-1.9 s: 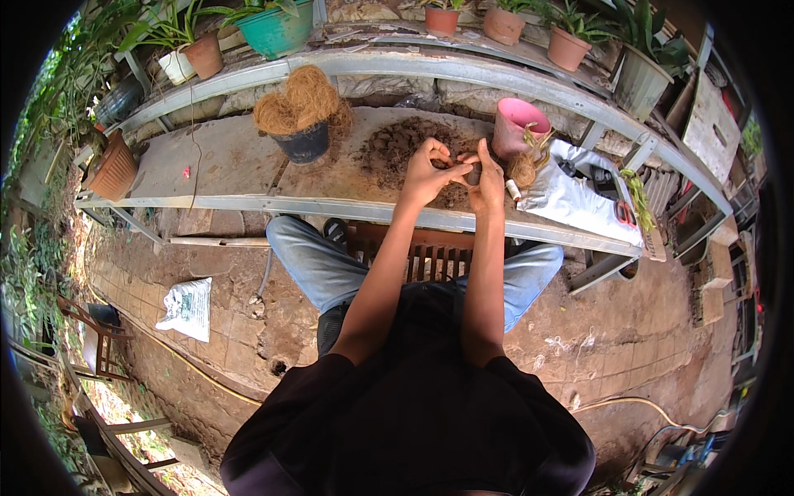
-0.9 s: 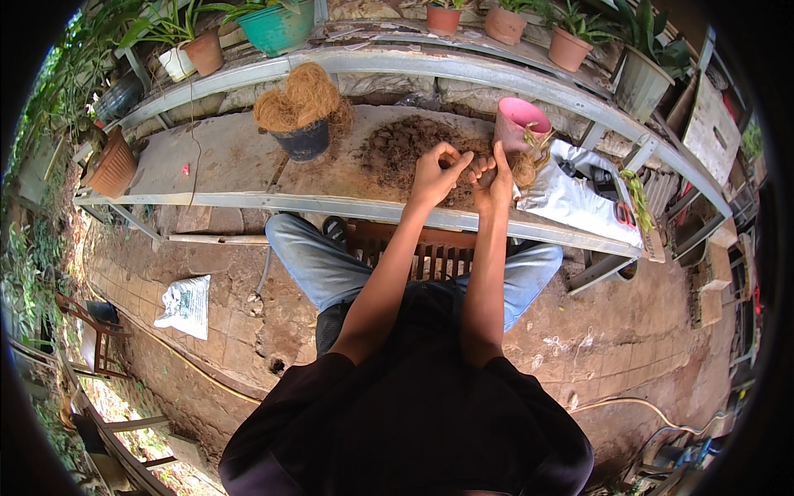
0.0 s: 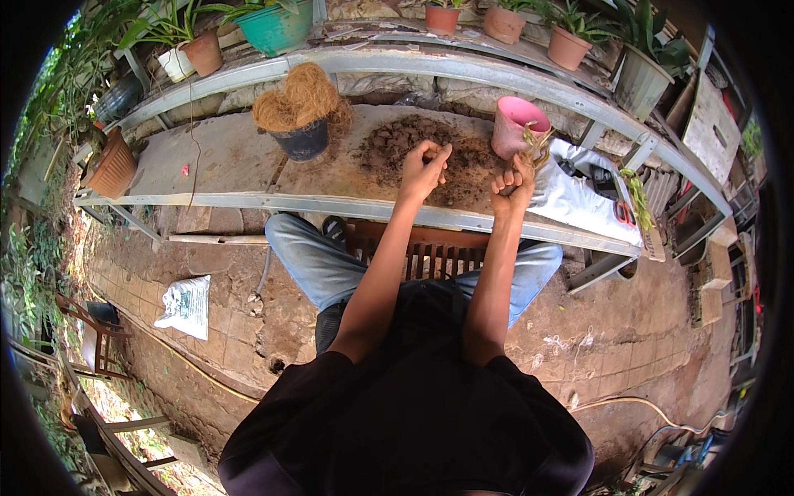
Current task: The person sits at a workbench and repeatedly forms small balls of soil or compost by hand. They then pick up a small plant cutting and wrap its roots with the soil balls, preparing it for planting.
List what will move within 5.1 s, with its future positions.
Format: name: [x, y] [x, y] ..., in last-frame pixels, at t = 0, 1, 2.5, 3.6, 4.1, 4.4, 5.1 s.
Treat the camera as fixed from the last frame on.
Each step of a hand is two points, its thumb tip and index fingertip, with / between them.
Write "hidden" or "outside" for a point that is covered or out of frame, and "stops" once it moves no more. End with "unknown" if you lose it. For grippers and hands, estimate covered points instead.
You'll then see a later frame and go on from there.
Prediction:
small soil ball: [429, 156] [421, 164] [404, 167] [402, 161] [399, 169] [397, 173] [397, 158]
small soil ball: [507, 188] [519, 188] [513, 188] [507, 185] [508, 190] [504, 185] [513, 171]
left hand: [449, 147]/[444, 158] [419, 139]/[426, 159] [397, 139]/[403, 155] [398, 140]/[400, 153] [391, 140]/[391, 160] [392, 143]/[386, 162] [388, 138]/[398, 151]
right hand: [523, 159]/[520, 177] [523, 165]/[523, 178] [523, 158]/[520, 176] [512, 160]/[512, 170] [528, 164]/[518, 170] [524, 160]/[510, 163] [532, 157]/[521, 156]

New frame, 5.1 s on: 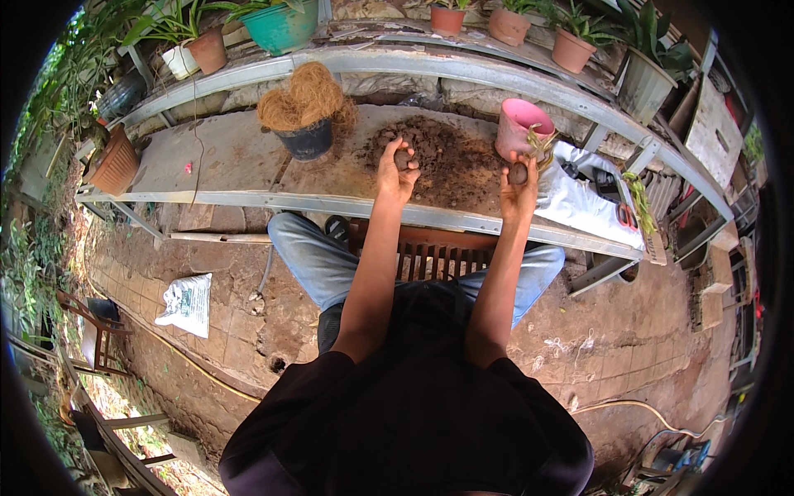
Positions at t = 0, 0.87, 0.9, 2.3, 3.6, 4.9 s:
small soil ball: [517, 174] [508, 178] [509, 181] [506, 173] [520, 183] [512, 191]
right hand: [536, 160]/[525, 159] [521, 159]/[508, 164] [522, 162]/[511, 166] [522, 157]/[514, 162] [540, 165]/[529, 167] [519, 165]/[518, 178]

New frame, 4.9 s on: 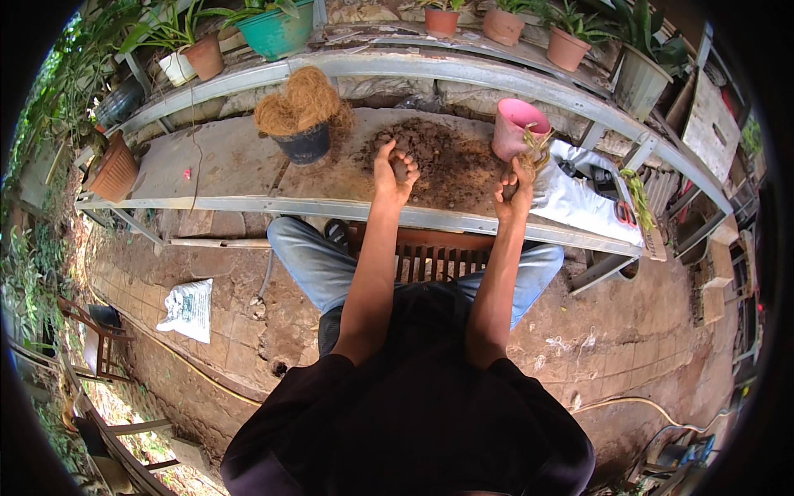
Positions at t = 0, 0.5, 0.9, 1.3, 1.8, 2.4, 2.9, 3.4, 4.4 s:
small soil ball: [509, 191] [511, 185] [515, 193] [520, 185] [514, 194] [517, 189] [516, 173] [516, 196] hidden
right hand: [516, 165]/[515, 177] [525, 162]/[519, 166] [519, 169]/[523, 181] [527, 164]/[528, 164] [522, 165]/[521, 182] [535, 168]/[530, 174] [535, 166]/[525, 161] [523, 174]/[523, 181] [519, 179]/[521, 181]

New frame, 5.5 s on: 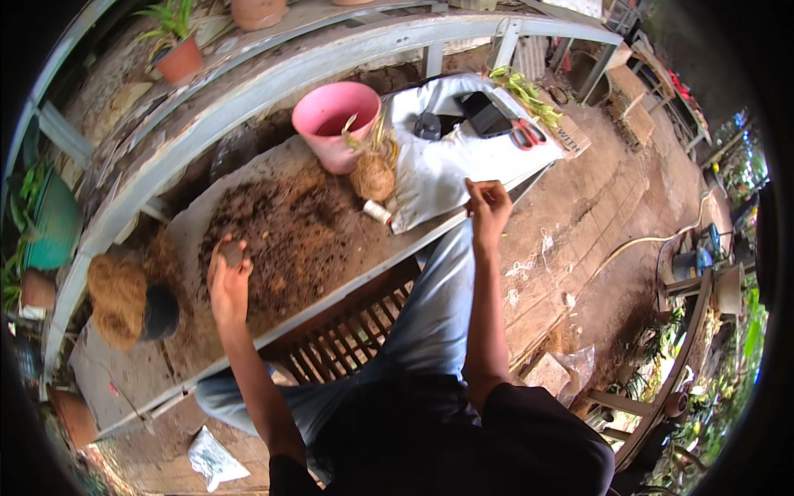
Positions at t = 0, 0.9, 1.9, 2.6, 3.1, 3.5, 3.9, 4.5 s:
plant cutting with yellow-green leaves: hidden hidden hidden [560, 97] [542, 114] [547, 110] [602, 62] [302, 77]
left hand: [217, 257]/[225, 238] [213, 267]/[223, 247] [217, 268]/[225, 249] [222, 265]/[230, 246] stops
right hand: [470, 182]/[473, 189] [560, 139]/[562, 139] [557, 143]/[557, 139] [581, 113]/[581, 113] [559, 139]/[562, 136] [575, 121]/[575, 123] [572, 86]/[569, 85] [305, 171]/[297, 155]

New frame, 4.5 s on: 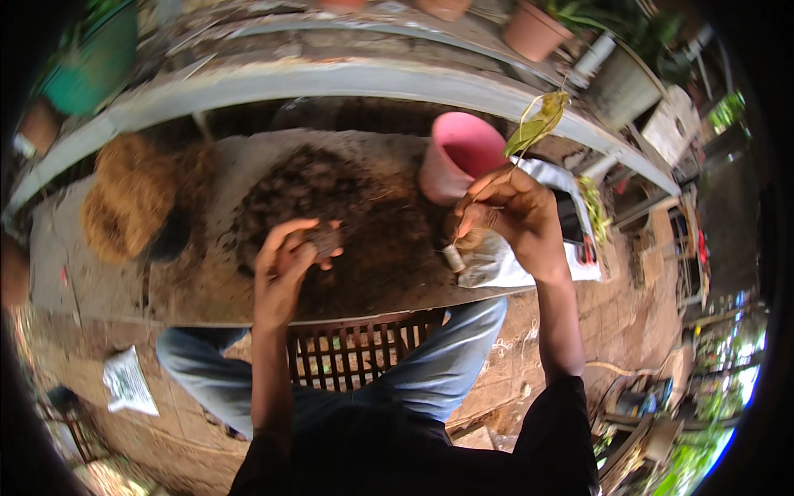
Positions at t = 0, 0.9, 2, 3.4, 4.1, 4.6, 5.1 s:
small soil ball: [321, 239] [302, 260] [314, 257] [318, 257] [327, 256] [333, 253] [336, 255]
small soil ball: hidden [356, 248] [381, 247] [380, 256] [380, 254] [377, 259] hidden
plant cutting with yellow-green leaves: [530, 131] [392, 151] [429, 166] [437, 192] [409, 181] [423, 187] [447, 213]
left hand: [309, 247]/[313, 220] [327, 284]/[303, 234] [330, 283]/[308, 230] [334, 273]/[318, 229] [337, 277]/[323, 232] [340, 278]/[329, 235] [346, 277]/[334, 234]
right hand: [473, 212]/[474, 192] [323, 255]/[314, 233] [347, 251]/[341, 232] [338, 267]/[334, 252] [344, 267]/[334, 231] [349, 267]/[333, 228] [350, 270]/[331, 236]

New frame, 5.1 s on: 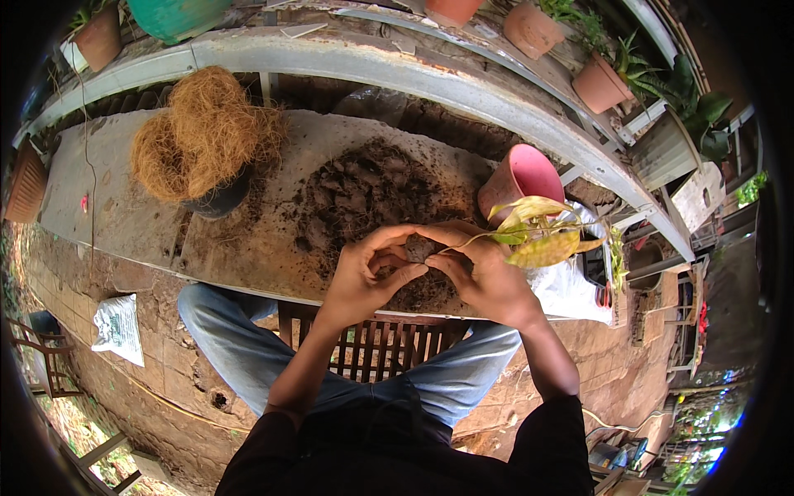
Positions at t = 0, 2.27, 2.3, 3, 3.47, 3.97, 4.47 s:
plant cutting with yellow-green leaves: [527, 232] [500, 181] [495, 173] [395, 145] [369, 148] [365, 149] [380, 150]
left hand: [421, 271]/[418, 228] [420, 260]/[418, 227] [420, 259]/[417, 225] [415, 256]/[410, 219] [413, 257]/[411, 229] [416, 265]/[417, 232] [424, 278]/[422, 237]
right hand: [433, 264]/[424, 229] [436, 256]/[440, 231] [435, 255]/[441, 229] [431, 282]/[429, 270] [424, 276]/[432, 266] [427, 270]/[443, 238] [435, 274]/[441, 236]

